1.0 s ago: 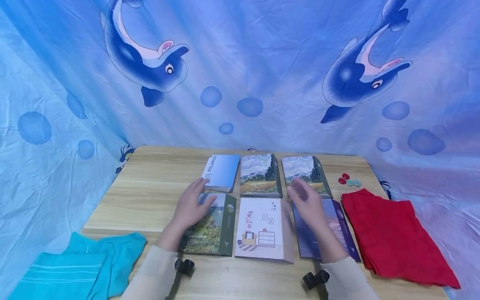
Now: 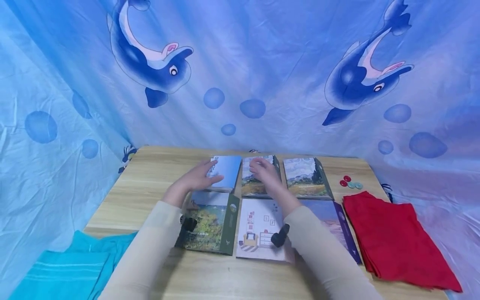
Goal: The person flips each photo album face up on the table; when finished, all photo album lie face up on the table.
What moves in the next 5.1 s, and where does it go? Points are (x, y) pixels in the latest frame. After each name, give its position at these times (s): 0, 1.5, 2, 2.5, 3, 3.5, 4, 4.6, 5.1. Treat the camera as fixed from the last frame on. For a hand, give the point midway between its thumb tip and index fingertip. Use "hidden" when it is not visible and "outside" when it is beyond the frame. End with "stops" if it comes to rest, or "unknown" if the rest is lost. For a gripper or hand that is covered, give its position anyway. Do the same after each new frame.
light blue Polaroid album: (223, 173) (230, 164) (226, 166) (216, 168) (219, 172) stops
left hand: (214, 167) (219, 161) (215, 166) (195, 160) (201, 165) (213, 157) (234, 165) (248, 176) (250, 181)
right hand: (247, 161) (229, 161) (228, 163) (226, 171) (228, 169) (250, 160) (274, 161) (278, 174) (276, 179)

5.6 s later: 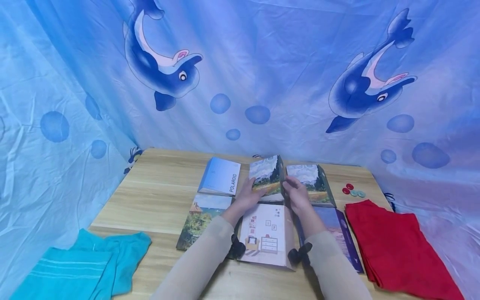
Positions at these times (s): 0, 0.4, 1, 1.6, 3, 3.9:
left hand: (257, 183) (267, 174) (262, 170) (251, 168) (244, 179) (266, 172)
right hand: (281, 181) (282, 171) (276, 170) (276, 180) (276, 183) (310, 171)

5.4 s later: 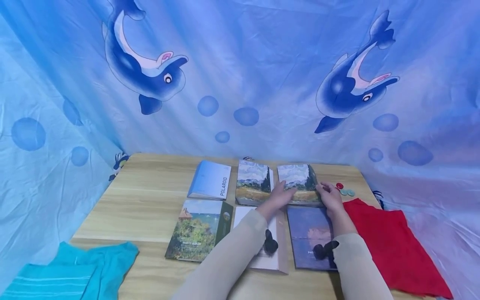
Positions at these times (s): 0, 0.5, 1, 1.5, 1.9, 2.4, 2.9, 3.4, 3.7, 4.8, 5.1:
wheat field and cypress album: (299, 184) (302, 182) (305, 179) (297, 174) (283, 176) (300, 184) stops
left hand: (288, 184) (290, 185) (299, 177) (292, 169) (276, 167) (284, 182) (275, 180) (263, 179) (254, 183) (199, 203) (186, 213)
right hand: (317, 185) (318, 179) (318, 173) (302, 172) (294, 182) (310, 184) (308, 182) (300, 180) (287, 186) (242, 205) (228, 212)

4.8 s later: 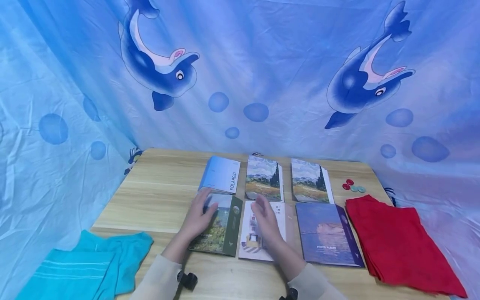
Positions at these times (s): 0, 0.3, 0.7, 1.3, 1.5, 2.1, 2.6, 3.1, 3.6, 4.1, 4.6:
green garden painting album: (214, 224) (214, 224) (213, 224) (215, 224) (216, 222) (225, 215) (217, 213) (206, 213) (208, 215) (207, 218) (204, 218)
left hand: (210, 197) (197, 206) (192, 209) (195, 211) (201, 215) (212, 209) (208, 205) (191, 203) (186, 205) (184, 209) (184, 199)
right hand: (251, 200) (237, 206) (234, 211) (231, 215) (231, 215) (232, 203) (222, 201) (216, 214) (221, 215) (223, 216) (240, 206)

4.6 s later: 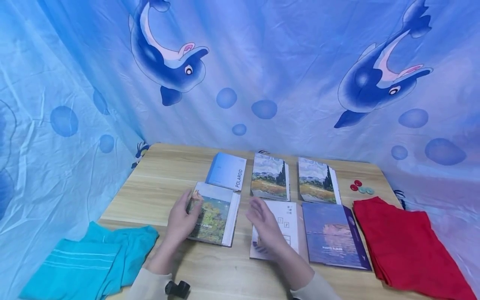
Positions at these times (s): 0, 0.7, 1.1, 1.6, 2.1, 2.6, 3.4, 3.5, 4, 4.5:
pink furniture drawing album: (279, 232) (279, 232) (279, 232) (268, 231) (272, 231) (279, 226) (280, 224) (278, 224) (264, 223) (267, 228)
left hand: (190, 195) (232, 197) (248, 208) (251, 218) (262, 222) (266, 218) (269, 213) (266, 212) (251, 209) (244, 215)
right hand: (246, 204) (292, 205) (294, 217) (283, 217) (291, 218) (292, 212) (284, 208) (282, 209) (281, 221) (284, 222)

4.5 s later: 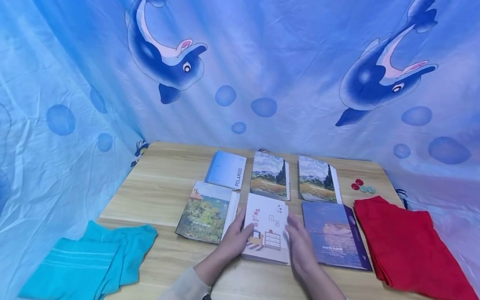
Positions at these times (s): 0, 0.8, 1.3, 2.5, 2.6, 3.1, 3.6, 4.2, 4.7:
purple seascape album: (335, 235) (335, 235) (335, 235) (323, 232) (323, 231) (329, 225) (327, 225) (317, 226) (320, 226)
left hand: (243, 215) (254, 201) (291, 209) (314, 230) (316, 230) (321, 225) (326, 221) (308, 218) (307, 218)
right hand: (284, 222) (310, 212) (336, 211) (344, 222) (343, 223) (347, 215) (340, 212) (324, 219) (328, 221)

